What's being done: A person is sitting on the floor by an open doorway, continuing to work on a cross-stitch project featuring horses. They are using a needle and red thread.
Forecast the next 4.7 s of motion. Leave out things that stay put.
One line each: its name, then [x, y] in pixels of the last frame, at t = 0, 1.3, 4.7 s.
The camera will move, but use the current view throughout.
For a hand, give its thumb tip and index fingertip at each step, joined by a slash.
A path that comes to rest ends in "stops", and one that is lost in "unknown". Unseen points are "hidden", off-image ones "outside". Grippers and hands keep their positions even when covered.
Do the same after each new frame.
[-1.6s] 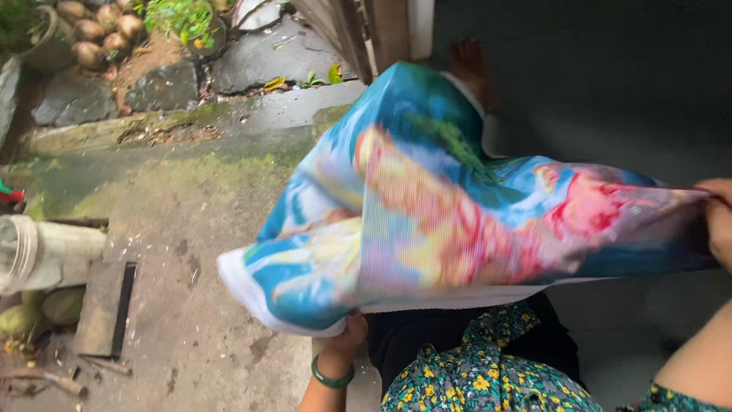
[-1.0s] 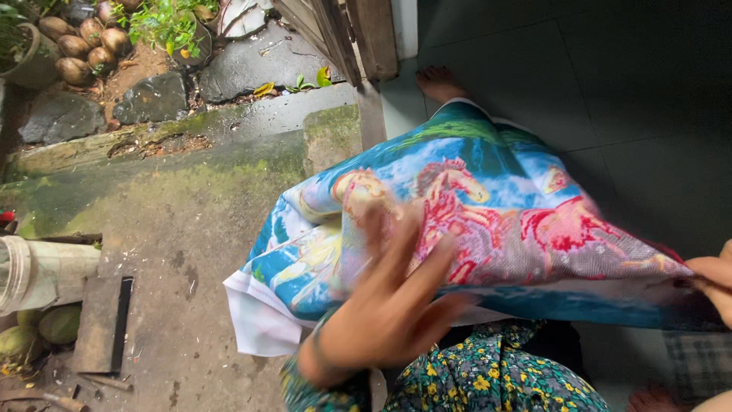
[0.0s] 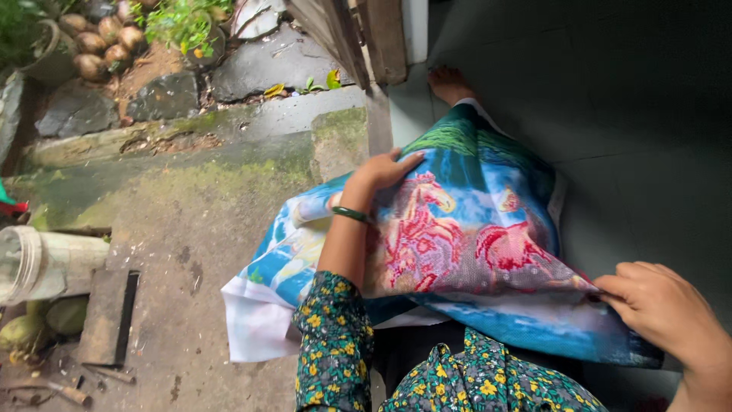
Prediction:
horse cross-stitch canvas: [446, 235] [428, 227] [426, 159]
left hand: [421, 149]/[406, 141] [468, 268]/[464, 247] [314, 242]/[334, 215]
right hand: [604, 298]/[596, 291] [501, 329]/[517, 337] unknown

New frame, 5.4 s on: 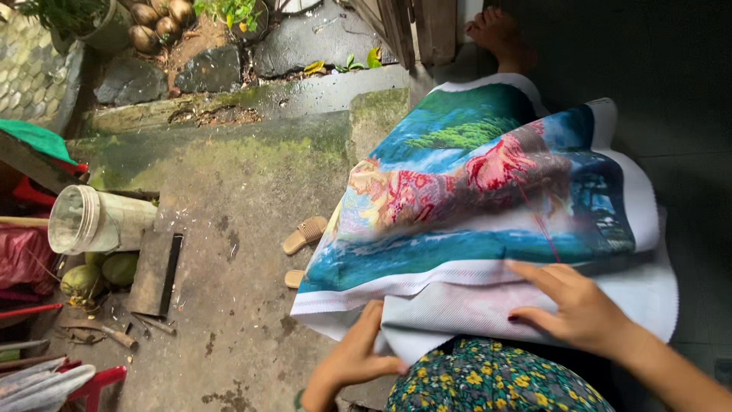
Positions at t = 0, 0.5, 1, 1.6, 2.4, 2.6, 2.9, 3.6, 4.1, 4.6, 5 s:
horse cross-stitch canvas: [475, 206] [477, 183] [477, 198] [467, 205] [457, 216] [455, 220] [447, 218] [457, 219] [459, 213] stops
needle with red thread: [551, 243] [536, 246] [521, 248] [524, 280] [527, 294] [586, 249] [607, 200] [531, 177] [502, 245] stops
left hand: [405, 358]/[398, 308] [438, 309]/[472, 294] [454, 346]/[477, 314] [457, 241]/[463, 234] [470, 235]/[475, 229] [474, 237]/[479, 229] [476, 235]/[477, 229] [495, 234]/[495, 229] [492, 224]/[500, 227] stops
right hand: [518, 306]/[514, 261] [546, 196]/[527, 180] [512, 290]/[511, 294] [505, 347]/[495, 321] [544, 286]/[540, 293] [599, 234]/[602, 227] [621, 184]/[626, 182] [539, 168]/[539, 174] [510, 245]/[508, 241] stops

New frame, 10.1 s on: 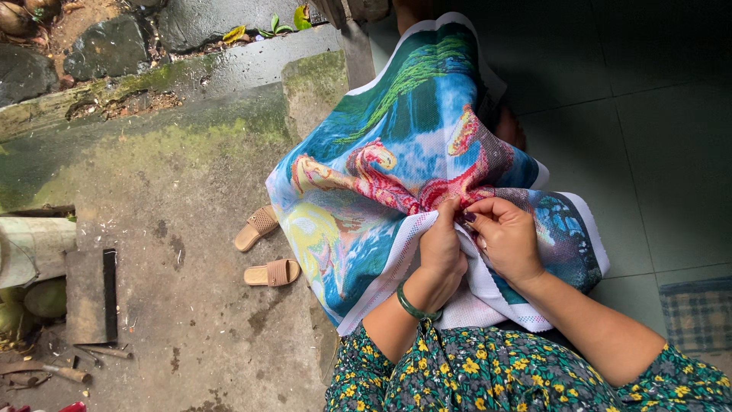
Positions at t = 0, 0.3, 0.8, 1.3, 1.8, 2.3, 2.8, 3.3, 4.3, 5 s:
left hand: [455, 199]/[458, 208] [458, 197]/[459, 204] [459, 198]/[459, 202] [460, 200]/[460, 204] [461, 205]/[460, 206] [461, 203]/[462, 206] [464, 201]/[472, 214] [457, 196]/[465, 195] stops

